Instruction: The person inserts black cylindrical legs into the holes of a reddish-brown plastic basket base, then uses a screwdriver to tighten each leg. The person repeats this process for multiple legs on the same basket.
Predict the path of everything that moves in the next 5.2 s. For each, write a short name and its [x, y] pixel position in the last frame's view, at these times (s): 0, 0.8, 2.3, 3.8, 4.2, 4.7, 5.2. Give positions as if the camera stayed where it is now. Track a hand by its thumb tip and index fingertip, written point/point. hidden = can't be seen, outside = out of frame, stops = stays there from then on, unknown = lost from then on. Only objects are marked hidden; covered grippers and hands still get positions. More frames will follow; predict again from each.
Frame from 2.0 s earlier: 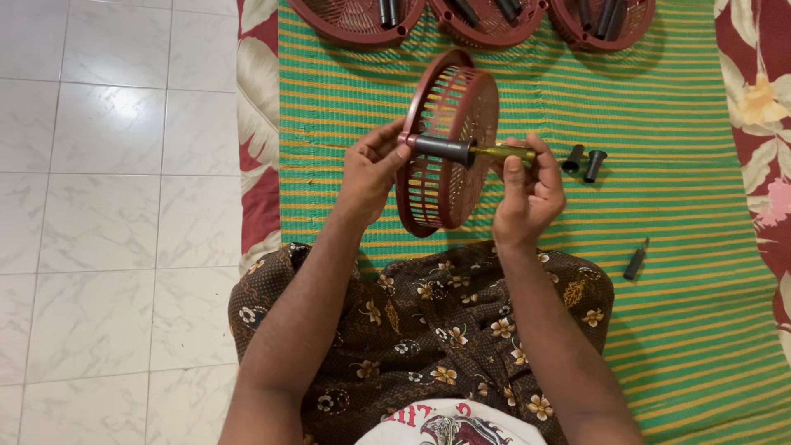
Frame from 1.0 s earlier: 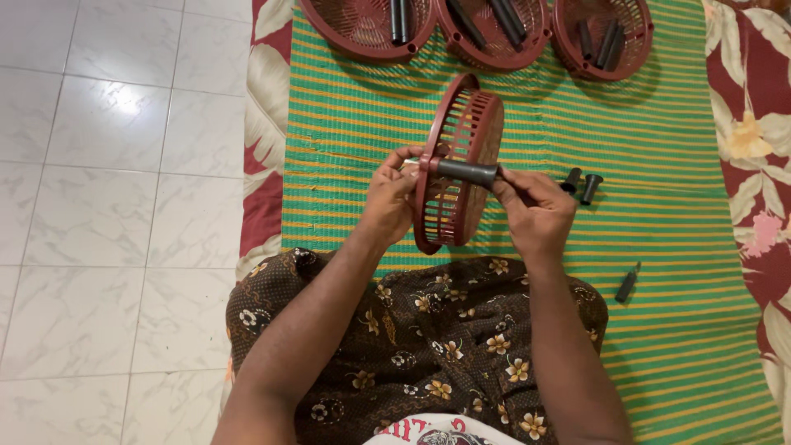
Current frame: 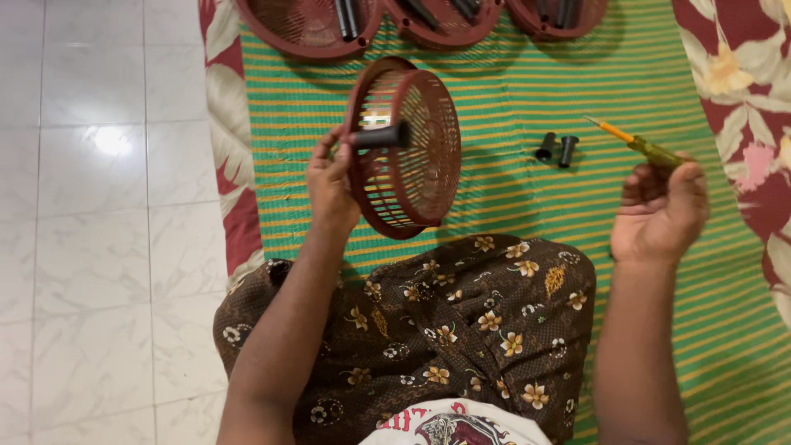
reddish-brown plastic basket: [403, 148] [379, 150] [379, 150] [379, 150] [382, 144] [382, 133] [366, 125]
yellow-green screwdriver: [640, 146] [545, 185] [553, 182] [528, 173] stops
black flared plastic leg: [379, 137] [308, 141] [308, 141] [308, 141] [308, 129] [320, 77] [332, 52]
black flared plastic leg: [545, 147] [545, 147] [581, 148] [425, 215] [418, 217] [385, 202] [376, 194]
left hand: [344, 144]/[343, 129] [286, 166]/[271, 140] [408, 214]/[411, 195] [365, 200]/[362, 206] [366, 198]/[358, 201] [366, 180]/[330, 157] [354, 161]/[318, 136]
right hand: [695, 167]/[681, 161] [579, 171]/[572, 169] [592, 154]/[582, 157] [433, 198]/[421, 190] [425, 205]/[418, 190] [401, 192]/[391, 173] [383, 189]/[375, 160]

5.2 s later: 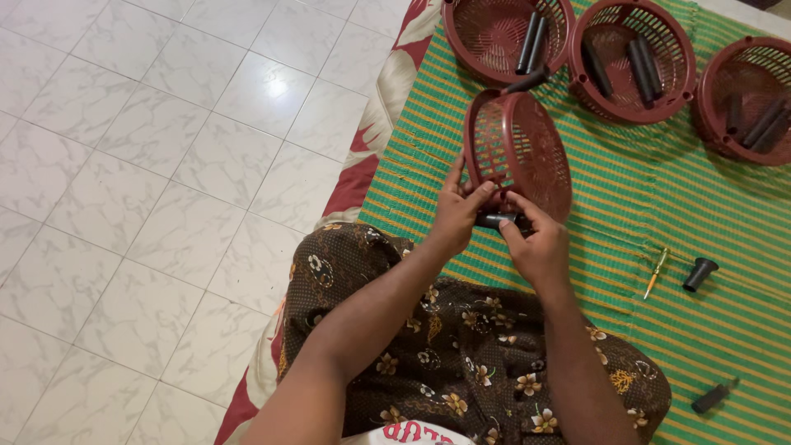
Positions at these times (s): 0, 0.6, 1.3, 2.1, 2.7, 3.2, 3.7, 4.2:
reddish-brown plastic basket: [517, 157] [525, 151] [526, 155] [504, 233] [509, 236] stops
black flared plastic leg: [526, 82] [569, 77] [569, 80] [582, 251] hidden hidden hidden hidden
black flared plastic leg: [499, 221] [479, 234] [535, 203] [606, 217] [589, 220] [574, 216] stops
left hand: [488, 184]/[466, 149] [481, 174]/[468, 155] [496, 183]/[481, 140] [524, 178]/[533, 159] [534, 191]/[540, 178] [537, 190]/[540, 178] [531, 192]/[541, 177] [524, 192]/[545, 177]
right hand: [505, 220]/[510, 191] [487, 235]/[493, 187] [532, 230]/[550, 210] [609, 238]/[639, 213] [598, 236]/[625, 211] [580, 235]/[604, 212] [579, 232]/[607, 211] [581, 233]/[613, 212]

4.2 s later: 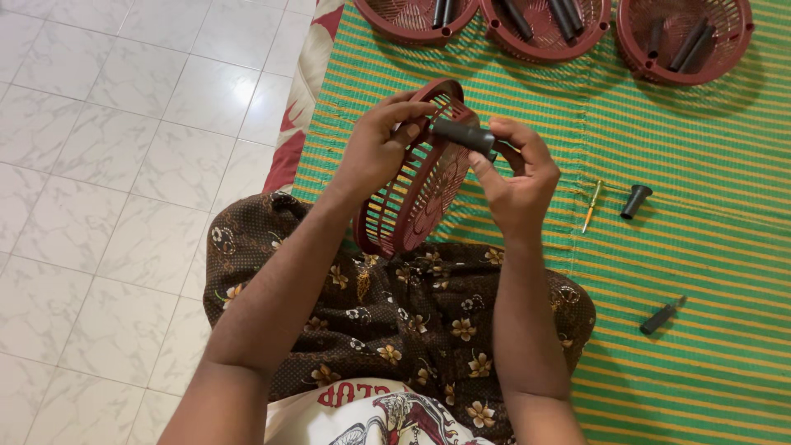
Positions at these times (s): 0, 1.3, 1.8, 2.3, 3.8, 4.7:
reddish-brown plastic basket: [410, 173] [419, 175] [419, 175] [420, 176] [426, 179] [429, 180]
black flared plastic leg: [465, 136] [457, 142] [456, 144] [461, 147] [463, 149] [467, 153]
left hand: [417, 126]/[434, 109] [421, 133]/[437, 116] [422, 134]/[436, 117] [425, 135]/[439, 118] [430, 138]/[445, 121] [433, 147]/[448, 123]
right hand: [473, 154]/[494, 127] [472, 155]/[491, 135] [463, 169]/[483, 135] [461, 161]/[482, 136] [483, 146]/[485, 163] [479, 147]/[486, 139]

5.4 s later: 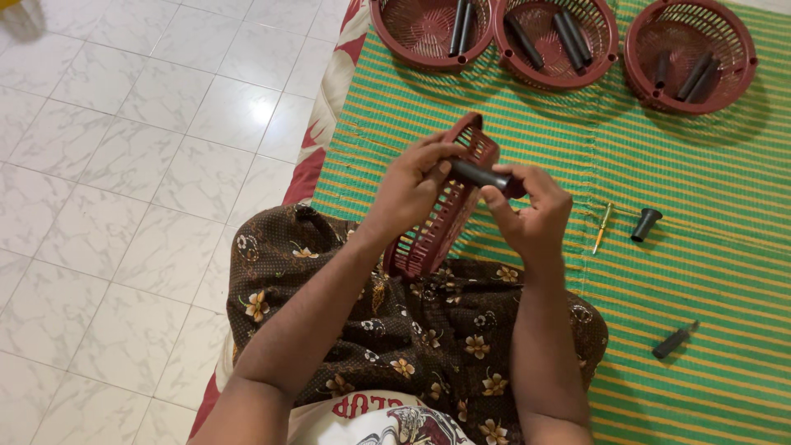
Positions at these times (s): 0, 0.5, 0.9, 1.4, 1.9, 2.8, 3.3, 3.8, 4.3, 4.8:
left hand: [448, 164]/[461, 149] [445, 163]/[458, 151] [445, 165]/[458, 150] [451, 170]/[466, 145] [449, 165]/[460, 144] [441, 159]/[450, 150] [446, 162]/[455, 151] [445, 165]/[450, 133] stops

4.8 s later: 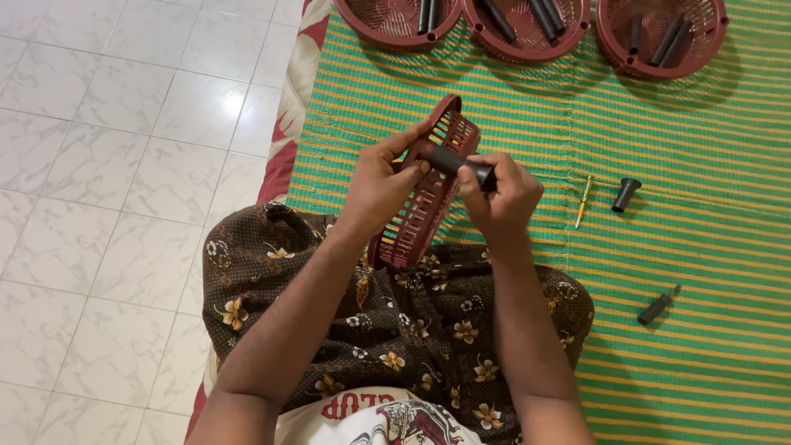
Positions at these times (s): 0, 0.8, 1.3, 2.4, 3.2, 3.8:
reddish-brown plastic basket: [425, 188] [395, 124] [365, 122] [371, 123] [375, 128] [369, 125]
black flared plastic leg: hidden [445, 96] [414, 80] [413, 79] [414, 78] [402, 71]
black flared plastic leg: [460, 166] [424, 132] [383, 126] [400, 137] [409, 145] [409, 139]
left hand: [428, 163]/[431, 115] [395, 124]/[402, 79] [355, 119]/[350, 86] [359, 120]/[357, 89] [372, 133]/[366, 99] [365, 129]/[360, 95]
right hand: [464, 162]/[475, 160] [413, 151]/[436, 121] [378, 126]/[386, 117] [393, 141]/[420, 156] [414, 135]/[423, 161] [411, 123]/[425, 147]

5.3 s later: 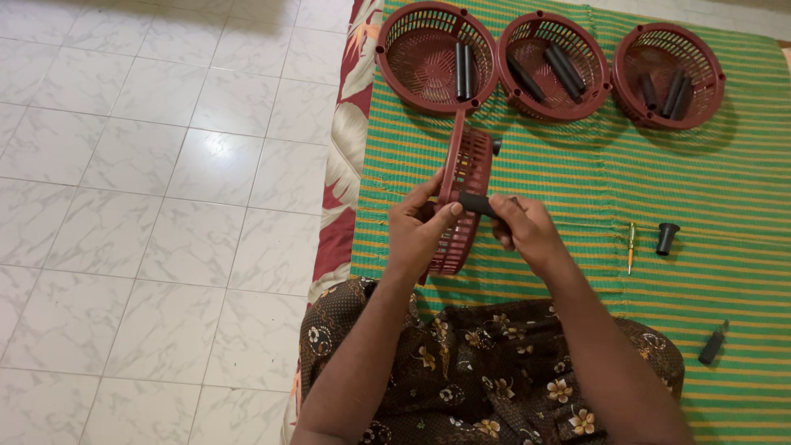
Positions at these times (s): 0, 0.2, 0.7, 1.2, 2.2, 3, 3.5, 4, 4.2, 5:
black flared plastic leg: [496, 147] [497, 148] [502, 152] [503, 154] [507, 158] [510, 158] [507, 153] [504, 151] [501, 152] [494, 144]
right hand: [496, 195]/[494, 219] [489, 216]/[502, 214] [501, 209]/[505, 213] [498, 213]/[507, 214] [486, 218]/[505, 212] [502, 199]/[499, 228] [502, 198]/[501, 222] [503, 197]/[504, 221] [491, 212]/[509, 206] [502, 183]/[494, 196]

